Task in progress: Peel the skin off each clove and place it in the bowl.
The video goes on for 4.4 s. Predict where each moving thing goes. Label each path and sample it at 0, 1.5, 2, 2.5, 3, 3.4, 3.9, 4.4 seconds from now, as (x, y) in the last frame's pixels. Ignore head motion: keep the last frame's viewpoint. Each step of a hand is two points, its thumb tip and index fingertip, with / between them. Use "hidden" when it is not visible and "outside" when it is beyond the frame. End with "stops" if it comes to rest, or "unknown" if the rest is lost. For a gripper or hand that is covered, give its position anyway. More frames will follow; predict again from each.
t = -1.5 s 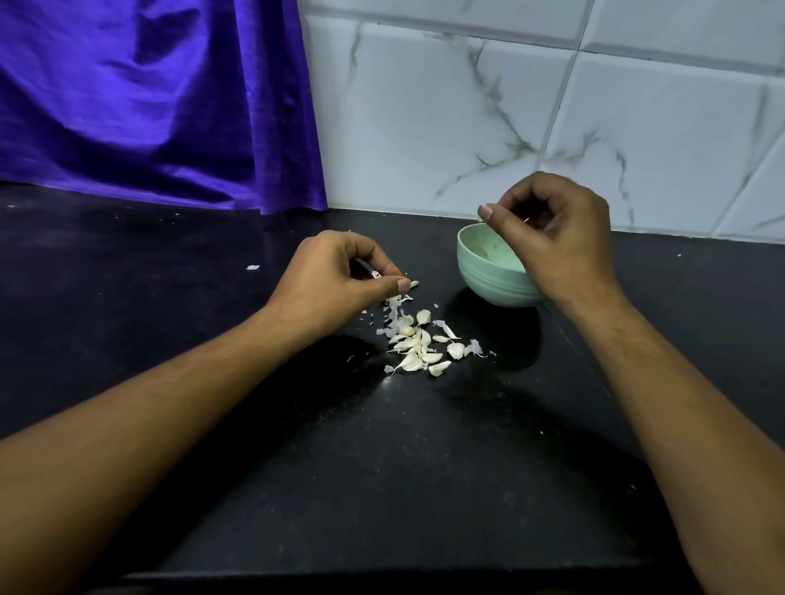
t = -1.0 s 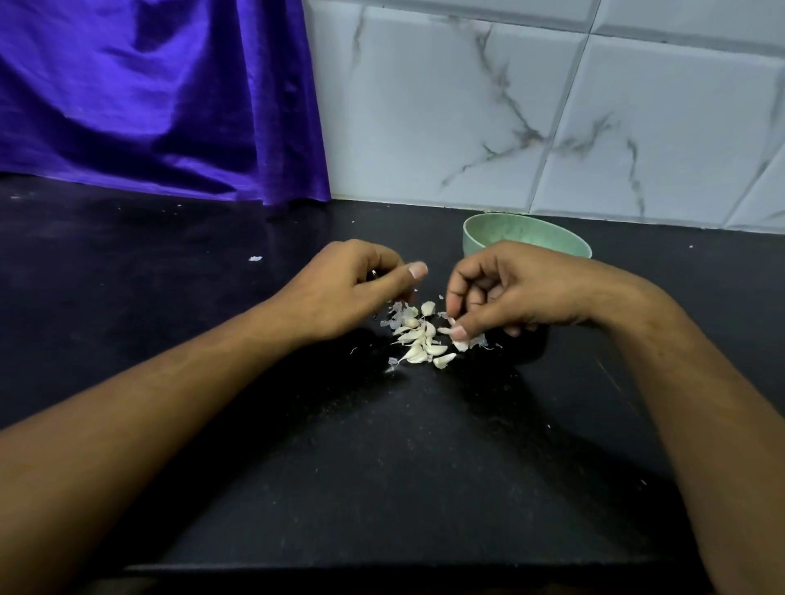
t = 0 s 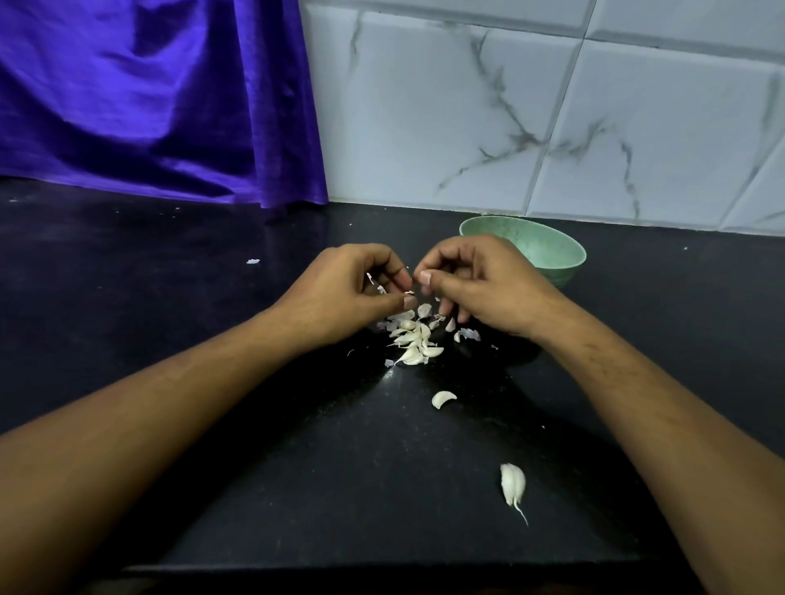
plump garlic clove: (513, 483) (507, 441) (410, 280) (410, 270) (406, 261) (404, 275) stops
left hand: (414, 304)/(408, 292) (506, 450)/(511, 435) (419, 293)/(407, 285) (411, 285)/(405, 279) (411, 272)/(402, 266) (412, 286)/(398, 278) (415, 281)/(405, 271) (408, 276)/(403, 264)
right hand: (424, 277)/(420, 283) (429, 284)/(432, 289) (415, 264)/(416, 278) (417, 281)/(419, 275) (418, 267)/(415, 272) (418, 277)/(423, 275) stops

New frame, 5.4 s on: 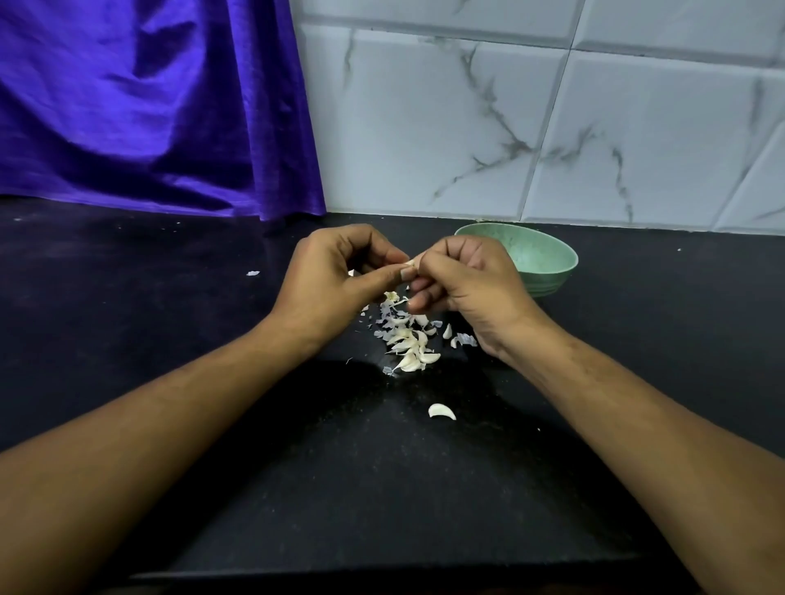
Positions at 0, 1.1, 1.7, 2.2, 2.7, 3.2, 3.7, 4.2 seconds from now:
plump garlic clove: (411, 264) (392, 253) (400, 258) (403, 263) (402, 262) (405, 262) (405, 268) (406, 270)
left hand: (411, 270)/(401, 265) (392, 263)/(394, 251) (393, 264)/(401, 253) (403, 267)/(394, 265) (401, 263)/(394, 264) (399, 264)/(396, 264) (403, 270)/(405, 264) (402, 276)/(408, 265)

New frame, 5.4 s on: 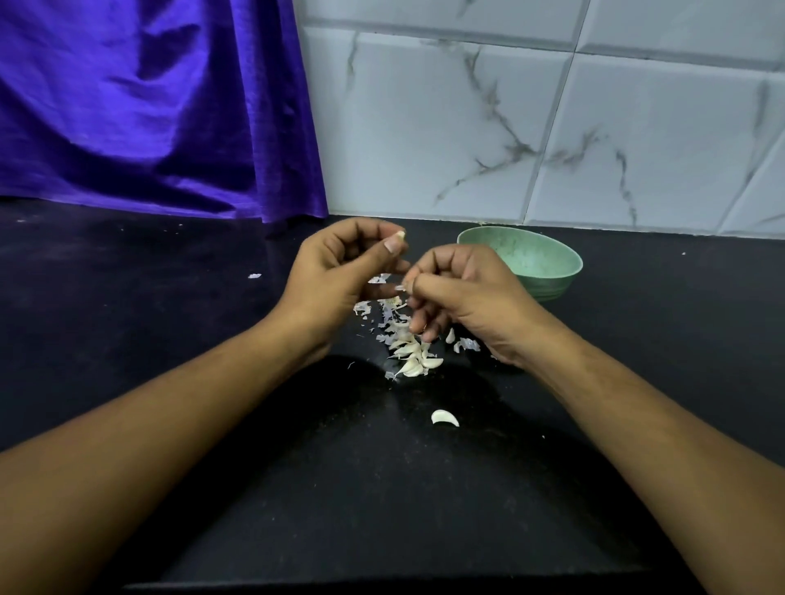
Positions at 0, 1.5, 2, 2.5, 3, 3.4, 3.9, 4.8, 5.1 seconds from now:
plump garlic clove: (400, 237) (410, 268) stops
left hand: (397, 247)/(398, 240) (402, 271)/(402, 275) (403, 272)/(398, 278) (399, 275)/(399, 282) (396, 269)/(397, 279) (404, 270)/(404, 274) (397, 273)/(401, 274) (405, 273)/(405, 268) (401, 268)/(398, 272)
right hand: (412, 287)/(410, 292) (412, 277)/(413, 267) (407, 286)/(410, 273) (407, 286)/(411, 275) (406, 285)/(407, 271) (413, 275)/(416, 269) (414, 277)/(416, 267) (415, 281)/(417, 271) (411, 284)/(412, 273)

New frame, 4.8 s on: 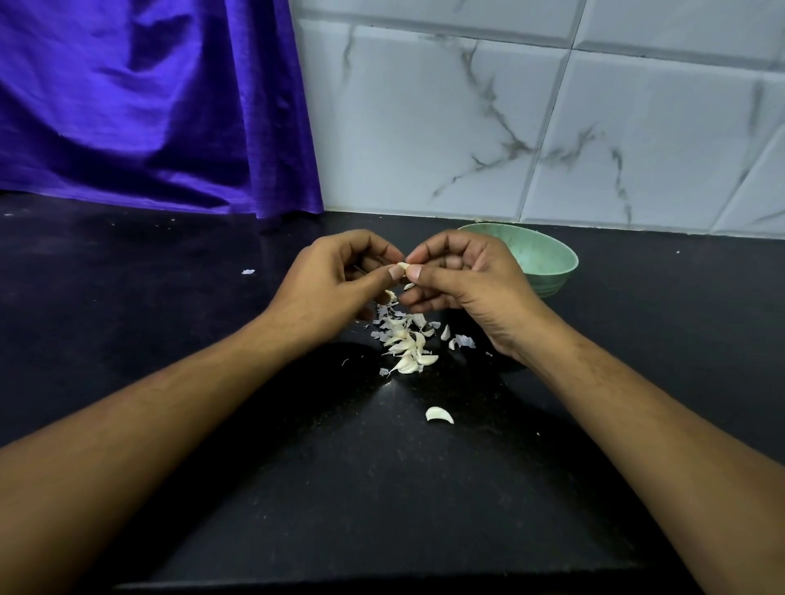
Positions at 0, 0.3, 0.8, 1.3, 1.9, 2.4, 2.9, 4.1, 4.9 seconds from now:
left hand: (400, 269)/(400, 265) (396, 264)/(393, 268) (397, 266)/(395, 276) (398, 271)/(398, 274) (397, 275)/(397, 281) (388, 269)/(391, 279) (402, 271)/(403, 264) (394, 270)/(399, 263) (400, 285)/(390, 263)
right hand: (410, 277)/(412, 267) (406, 280)/(407, 269) (405, 277)/(405, 267) (409, 279)/(403, 258) (408, 286)/(400, 270) (406, 276)/(395, 265) (412, 269)/(409, 259) (403, 279)/(408, 272) (401, 283)/(399, 278)

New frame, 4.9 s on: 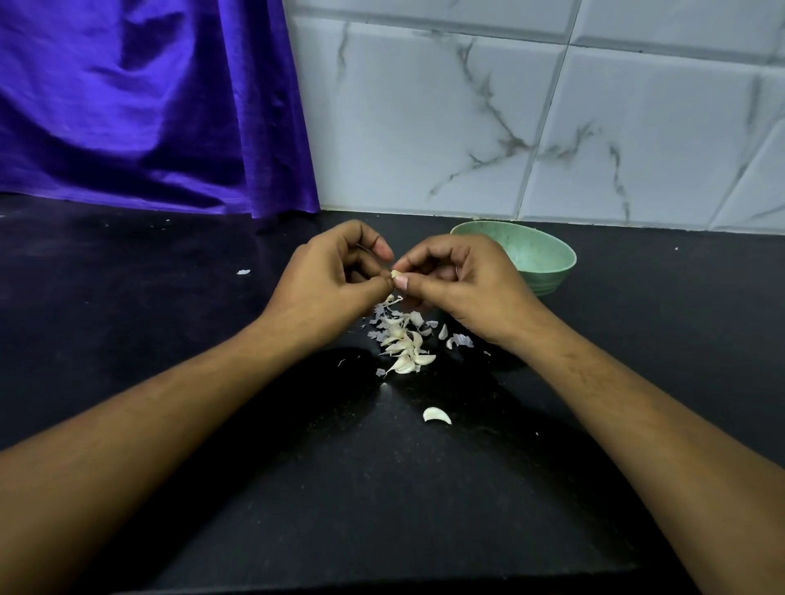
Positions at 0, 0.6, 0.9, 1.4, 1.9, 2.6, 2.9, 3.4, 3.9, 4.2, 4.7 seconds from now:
plump garlic clove: (395, 275) (412, 259) (408, 263) (401, 265) (398, 278) (404, 268) (409, 262) (404, 266) (398, 273) (413, 263) (416, 260)
left hand: (397, 284)/(386, 262) (385, 267)/(398, 265) (391, 269)/(400, 264) (394, 267)/(396, 267) (394, 276)/(385, 283) (388, 279)/(389, 284) (393, 256)/(394, 265) (394, 270)/(399, 267) (389, 267)/(386, 272) (390, 260)/(364, 288) (393, 272)/(388, 276)
right hand: (397, 282)/(395, 276) (411, 270)/(402, 257) (411, 259)/(409, 261) (408, 271)/(406, 264) (402, 280)/(401, 278) (404, 281)/(401, 268) (410, 268)/(407, 259) (406, 273)/(406, 261) (400, 282)/(401, 270) (416, 268)/(407, 256) (415, 258)/(418, 253)

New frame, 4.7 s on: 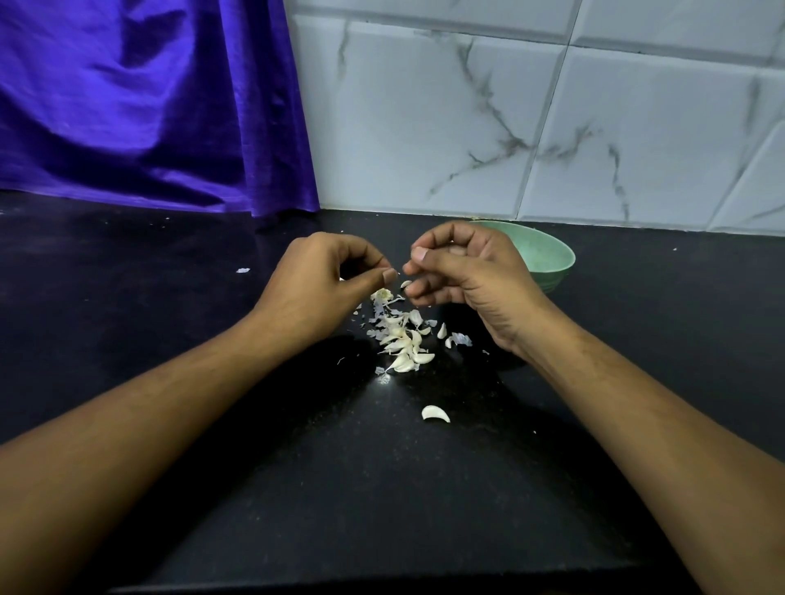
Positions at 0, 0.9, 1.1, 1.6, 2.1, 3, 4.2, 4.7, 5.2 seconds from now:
plump garlic clove: (416, 259) (406, 267) (404, 265) (401, 266) (406, 273) (399, 263) (397, 279) (397, 257) (400, 267)
left hand: (392, 270)/(388, 275) (409, 282)/(405, 269) (403, 271)/(397, 267) (398, 268)/(390, 264) (401, 275)/(395, 269) (390, 263)/(386, 259) (387, 277)/(389, 284) (375, 277)/(378, 290) (394, 267)/(393, 276)
right hand: (414, 257)/(417, 252) (405, 269)/(411, 263) (407, 267)/(408, 265) (402, 271)/(402, 271) (405, 279)/(408, 284) (407, 276)/(413, 249) (399, 290)/(397, 281) (399, 268)/(397, 258) (404, 274)/(393, 261)

